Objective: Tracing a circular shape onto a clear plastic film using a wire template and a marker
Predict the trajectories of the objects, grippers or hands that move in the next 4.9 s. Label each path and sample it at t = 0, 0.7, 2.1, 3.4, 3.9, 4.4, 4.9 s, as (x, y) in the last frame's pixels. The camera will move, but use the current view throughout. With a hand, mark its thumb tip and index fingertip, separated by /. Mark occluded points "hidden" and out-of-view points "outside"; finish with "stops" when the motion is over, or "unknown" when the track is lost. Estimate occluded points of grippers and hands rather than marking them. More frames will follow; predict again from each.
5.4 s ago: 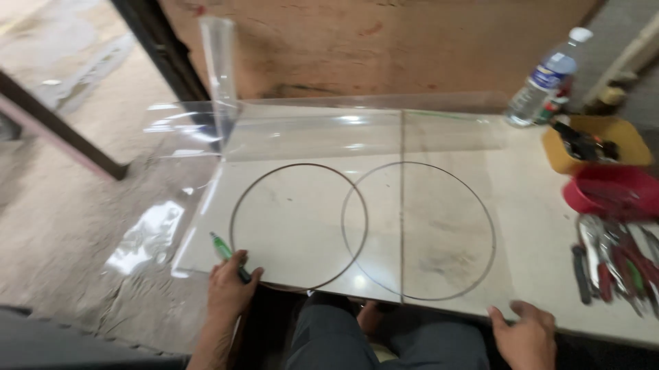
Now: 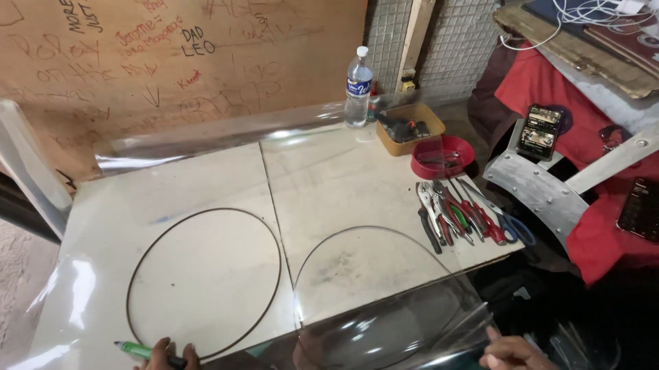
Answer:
green marker: (150, 354) (217, 332) (144, 345) (107, 361) (110, 369) outside outside
brown wire ring template: (204, 284) (244, 257) (211, 275) (183, 288) (191, 293) (194, 299) (189, 298)
clear plastic film sheet: (268, 252) (295, 233) (288, 228) (270, 223) (268, 215) (270, 215) (259, 215)
left hand: (189, 350)/(168, 341) (251, 342)/(231, 323) (180, 357)/(162, 336) (143, 369)/(127, 349) outside/(132, 358) outside/(134, 363) outside/(128, 364)
right hand: (490, 360)/(487, 360) (528, 296)/(531, 292) (371, 306)/(379, 261) (286, 229)/(296, 214) (269, 176)/(281, 162) (274, 150)/(295, 143) (276, 156)/(275, 172)

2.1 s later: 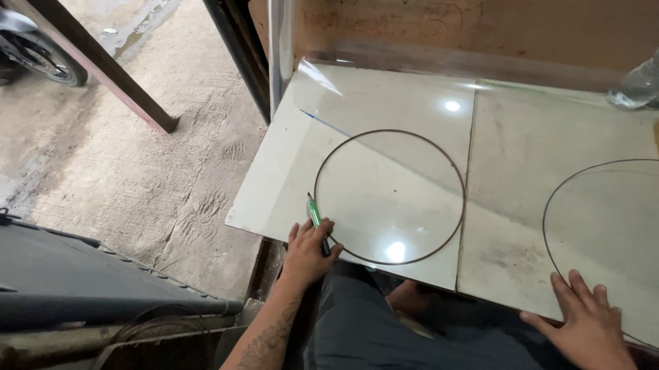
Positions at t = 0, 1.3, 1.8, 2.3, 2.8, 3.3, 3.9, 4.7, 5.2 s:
green marker: (317, 223) (287, 218) (283, 223) (278, 224) (278, 226) (281, 223) (272, 218) (259, 219) (255, 222)
brown wire ring template: (390, 196) (357, 193) (355, 198) (352, 204) (349, 201) (353, 198) (355, 193) (357, 187) (360, 190)
clear plastic film sheet: (484, 190) (470, 176) (470, 165) (466, 166) (468, 163) (465, 161) (445, 168) stops
left hand: (339, 249)/(331, 223) (308, 239)/(301, 217) (305, 246)/(298, 224) (303, 245)/(296, 227) (300, 250)/(294, 227) (303, 246)/(296, 224) (296, 240)/(286, 216) (285, 236)/(274, 216) (281, 237)/(268, 218)
right hand: (523, 316)/(560, 279) (474, 189)/(488, 177) (486, 122)/(504, 111) (502, 92)/(530, 93) (508, 102)/(492, 120) (505, 134)/(499, 132) (403, 256)/(423, 218) (410, 245)/(420, 213) (412, 245)/(416, 225)

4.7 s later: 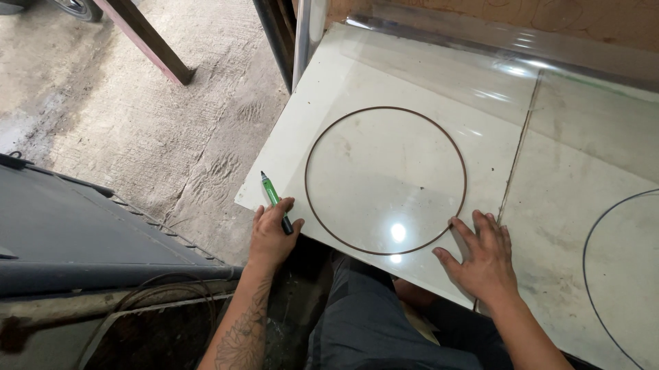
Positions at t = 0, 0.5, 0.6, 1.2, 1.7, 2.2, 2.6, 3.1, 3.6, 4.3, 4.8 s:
left hand: (301, 223)/(291, 200) (297, 224)/(285, 202) (296, 224)/(284, 202) (296, 222)/(283, 202) stops
right hand: (436, 252)/(454, 219) (439, 253)/(446, 230) (438, 252)/(446, 228) (433, 249)/(448, 226) (429, 250)/(450, 225) (430, 248)/(450, 225) (432, 247)/(451, 224) (428, 247)/(449, 224) (427, 249)/(447, 225) (431, 245)/(453, 218) (431, 244)/(454, 218)

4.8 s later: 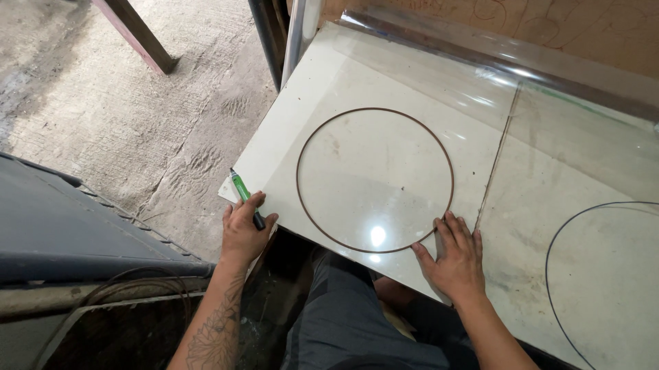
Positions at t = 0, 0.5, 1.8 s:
green marker: (246, 198) (247, 197) (367, 237)
left hand: (277, 217)/(263, 196) (277, 216)/(263, 196) (376, 242)/(379, 230)
right hand: (413, 245)/(437, 220) (413, 243)/(437, 218) (390, 261)/(382, 240)

